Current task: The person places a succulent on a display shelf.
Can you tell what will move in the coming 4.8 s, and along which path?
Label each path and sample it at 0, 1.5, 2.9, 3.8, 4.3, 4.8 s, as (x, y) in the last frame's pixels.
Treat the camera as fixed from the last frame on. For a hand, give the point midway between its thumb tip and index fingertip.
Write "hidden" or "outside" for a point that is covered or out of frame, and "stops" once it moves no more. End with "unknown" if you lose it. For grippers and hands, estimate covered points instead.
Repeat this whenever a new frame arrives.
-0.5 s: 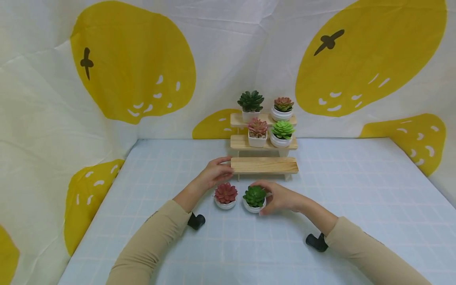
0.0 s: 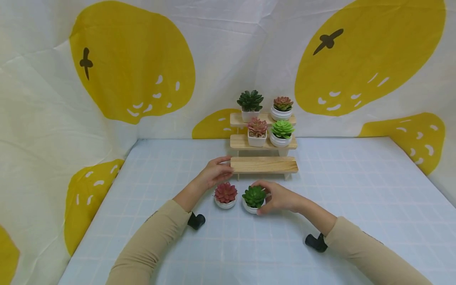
dark green succulent in round white pot: (254, 199) (255, 159) stops
right hand: (253, 202) (257, 158) (258, 176) (237, 192) (229, 195) (224, 197)

